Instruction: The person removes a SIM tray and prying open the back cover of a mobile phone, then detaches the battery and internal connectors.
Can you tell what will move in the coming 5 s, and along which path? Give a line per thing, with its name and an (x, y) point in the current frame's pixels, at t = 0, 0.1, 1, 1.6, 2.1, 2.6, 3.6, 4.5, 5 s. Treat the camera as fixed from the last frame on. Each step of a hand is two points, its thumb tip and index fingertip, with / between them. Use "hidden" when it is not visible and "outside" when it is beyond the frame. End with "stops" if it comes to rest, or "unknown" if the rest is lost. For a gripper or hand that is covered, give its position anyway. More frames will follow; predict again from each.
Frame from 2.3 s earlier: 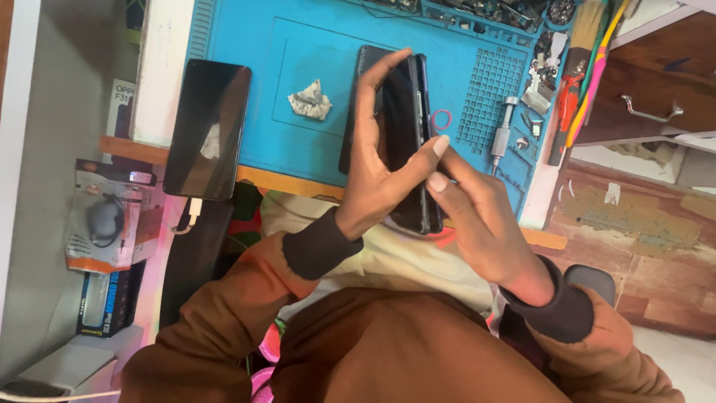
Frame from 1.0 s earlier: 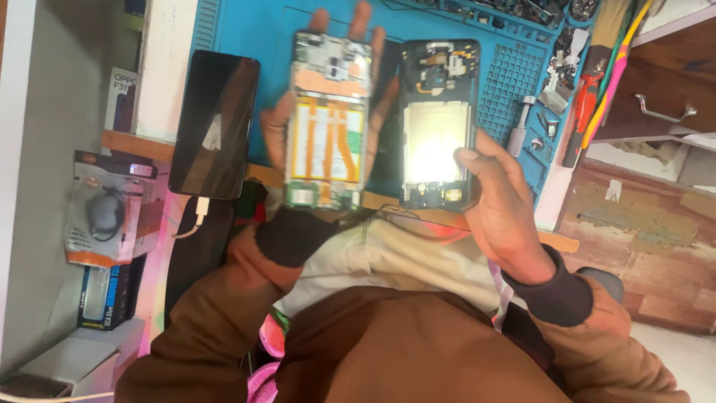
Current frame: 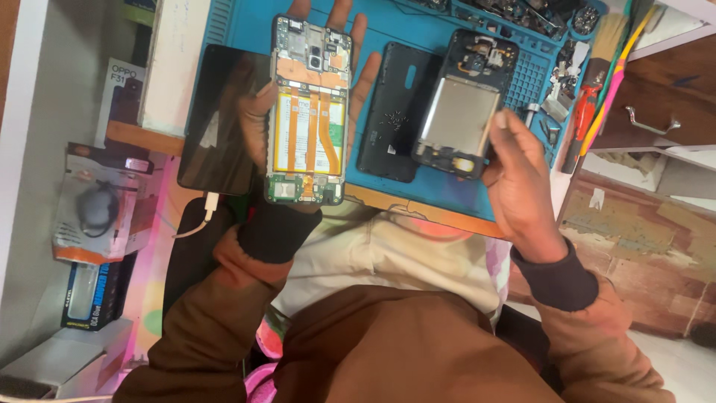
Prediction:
opened phone body with battery: (310, 111) (313, 114) (338, 133) (380, 162) (417, 148) (424, 158) (439, 169) (432, 183) (451, 180)
black inner phone frame with silver plate: (464, 105) (459, 102) (469, 120) (513, 96) stops
bent orange flex cable: (327, 134) (330, 137) (348, 163) (395, 185) (433, 171) (448, 176) (449, 182) hidden hidden
narrow straight orange flex cable: (292, 134) (296, 137) (314, 154) (366, 185) (401, 179) (423, 187) (413, 189) (408, 212) (426, 207)
left hand: (270, 96)/(307, 3) (276, 98)/(310, 8) (308, 112)/(361, 31) (360, 149)/(384, 65) (358, 124)/(410, 40) (379, 140)/(407, 51) (418, 140)/(414, 93) (439, 170)/(453, 149) (452, 163)/(477, 150)
right hand: (505, 118)/(476, 113) (488, 120)/(466, 123) (483, 142)/(504, 113) (412, 220)/(396, 189) (435, 210)/(422, 190) (463, 203)/(432, 184) (451, 201)/(442, 150) (437, 208)/(435, 173) (460, 207)/(454, 159)

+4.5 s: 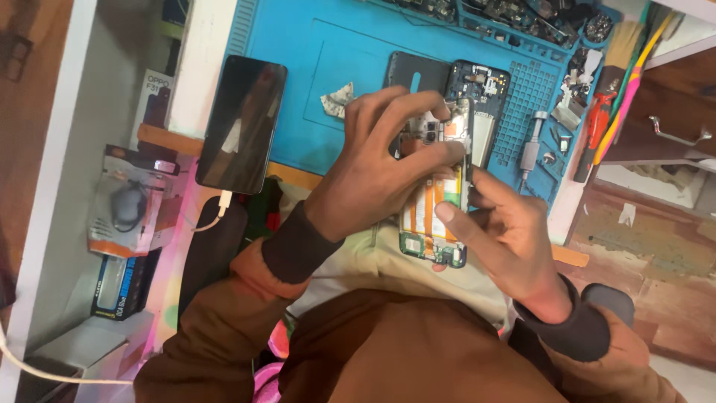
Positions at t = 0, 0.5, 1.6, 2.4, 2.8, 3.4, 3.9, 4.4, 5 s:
opened phone body with battery: (436, 185) (454, 182) (477, 171) (468, 178) (500, 136) (548, 115) (545, 120) (515, 140) (494, 157)
bent orange flex cable: hidden hidden hidden hidden (497, 165) (518, 150) (516, 153) (505, 176) (488, 188)
narrow straight orange flex cable: (413, 213) (429, 207) hidden hidden (470, 143) (496, 132) (493, 135) (475, 159) (453, 177)
left hand: (443, 173)/(456, 152) (455, 165)/(478, 152) (470, 181)/(485, 159) (466, 175)/(472, 163) (471, 210)/(480, 198) (466, 204)/(469, 187) (463, 209)/(468, 195) (464, 212)/(444, 169) (438, 186)/(440, 163)
right hand: (442, 209)/(440, 176) (462, 208)/(458, 162) (469, 207)/(489, 151) (464, 217)/(476, 158) (510, 174)/(498, 136) (510, 176)/(552, 124) (508, 183)/(545, 135) (520, 183)/(527, 140) (510, 194)/(507, 154)

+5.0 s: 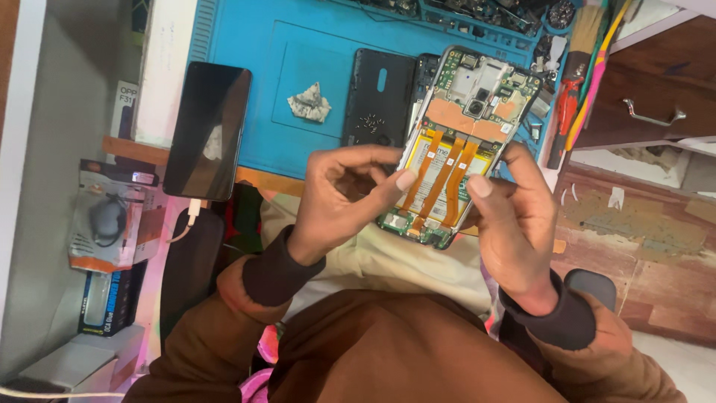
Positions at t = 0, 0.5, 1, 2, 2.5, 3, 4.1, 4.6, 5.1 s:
opened phone body with battery: (461, 148) (450, 152) (452, 161) (463, 161) (462, 159) (446, 168) (436, 170) (431, 173) (429, 174)
bent orange flex cable: (458, 179) (456, 183) (453, 192) (470, 165) (471, 165) (447, 175) hidden hidden hidden
narrow straight orange flex cable: (423, 170) (424, 174) (425, 182) (441, 185) (433, 185) (410, 195) hidden hidden hidden
left hand: (408, 179)/(410, 157) (412, 188)/(415, 141) (415, 196)/(420, 137) (424, 221)/(426, 150) (414, 186)/(406, 112) (409, 167)/(406, 145) (401, 182)/(414, 158) (397, 166)/(407, 151) (406, 200)/(418, 164)
right hand: (478, 183)/(476, 145) (479, 172)/(462, 149) (474, 172)/(458, 144) (457, 181)/(456, 147) (457, 180)/(466, 138) (437, 191)/(452, 170) (427, 203)/(449, 164) (432, 200)/(440, 169) (429, 201)/(441, 158)

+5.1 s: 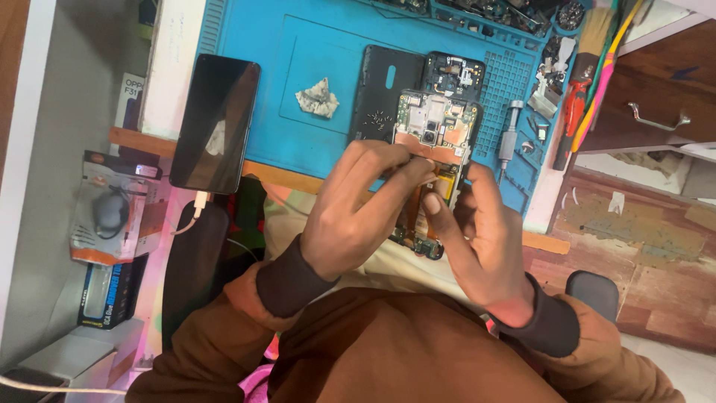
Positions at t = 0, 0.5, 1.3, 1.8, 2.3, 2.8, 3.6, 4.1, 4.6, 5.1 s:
opened phone body with battery: (432, 171) (426, 176) (497, 256) (485, 161) (481, 153) (443, 142) (449, 150) (434, 155) (429, 160) (427, 160)
bent orange flex cable: hidden hidden hidden hidden (476, 194) hidden hidden hidden (446, 196) (441, 194)
narrow straight orange flex cable: hidden hidden hidden hidden (437, 194) (425, 174) hidden hidden (412, 196) (414, 199)
left hand: (409, 197)/(421, 161) (407, 174)/(416, 160) (395, 232)/(467, 212) (408, 186)/(441, 168) (415, 188)/(432, 145) (399, 171)/(418, 138) (393, 198)/(420, 137) (392, 167)/(418, 118) (416, 172)/(411, 124) (418, 187)/(408, 123)
right hand: (432, 199)/(444, 155) (444, 190)/(435, 167) (481, 251)/(475, 202) (483, 188)/(496, 155) (475, 227)/(527, 122) (424, 204)/(442, 134) (421, 213)/(448, 166) (429, 200)/(446, 171) (467, 186)/(455, 172) (440, 182)/(436, 156)

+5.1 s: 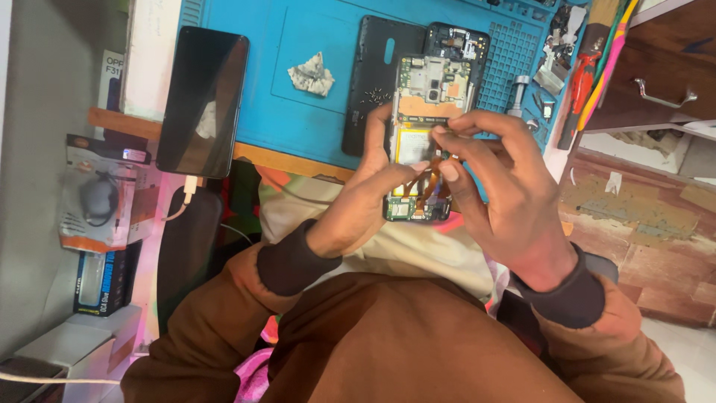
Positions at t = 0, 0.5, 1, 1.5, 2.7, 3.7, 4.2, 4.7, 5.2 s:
opened phone body with battery: (428, 138) (423, 137) (420, 136) (416, 137) (432, 146) (381, 110) (385, 115) (375, 104) (381, 122)
bent orange flex cable: (443, 174) (444, 165) hidden hidden (445, 247) (417, 131) (412, 129) (406, 120) (421, 136)
narrow straight orange flex cable: (414, 179) (412, 176) (407, 202) (401, 233) (422, 259) (393, 146) (403, 158) (389, 147) hidden
left hand: (418, 166)/(408, 99) (413, 164)/(402, 102) (409, 168)/(395, 97) (429, 200)/(422, 107) (446, 212)/(424, 126) (371, 121)/(377, 81) (372, 126)/(388, 89) (356, 119)/(371, 77) (379, 161)/(361, 92)
right hand: (443, 160)/(438, 132) (457, 165)/(460, 110) (427, 218)/(425, 135) (465, 148)/(476, 117) (437, 179)/(459, 151) (433, 172)/(437, 162) (433, 181)/(435, 160) (436, 166)/(442, 149) (433, 169)/(439, 151)

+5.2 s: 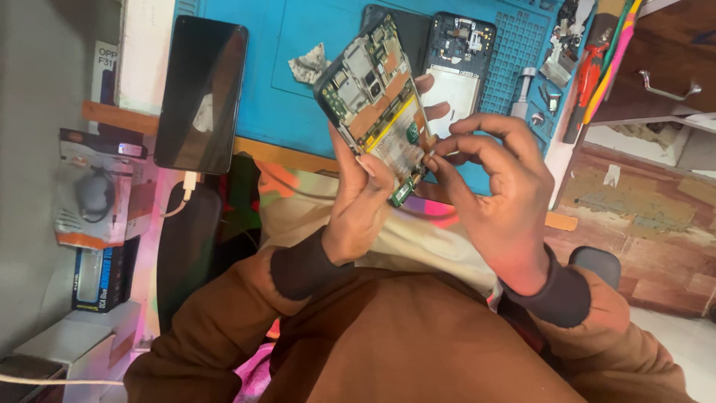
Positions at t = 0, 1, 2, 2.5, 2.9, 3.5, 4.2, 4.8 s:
opened phone body with battery: (383, 114) (379, 117) (335, 87) (353, 94) (357, 104) (364, 104) (356, 98) (347, 95)
bent orange flex cable: (423, 129) (412, 128) (445, 85) (438, 81) stops
narrow straight orange flex cable: hidden hidden (335, 115) (370, 126) (387, 140) (394, 141) (386, 130) (429, 110)
left hand: (380, 155)/(361, 83) (374, 162)/(361, 84) (295, 90)/(338, 51) (325, 122)/(341, 67) (338, 141)/(346, 80) (352, 141)/(351, 83) (349, 136)/(343, 78) (302, 106)/(342, 53)
right hand: (435, 163)/(441, 145) (434, 160)/(439, 147) (463, 121)/(473, 122) (406, 179)/(417, 169) (401, 177)/(411, 165) (399, 183)/(411, 169) (403, 187)/(407, 176) (449, 129)/(461, 126)

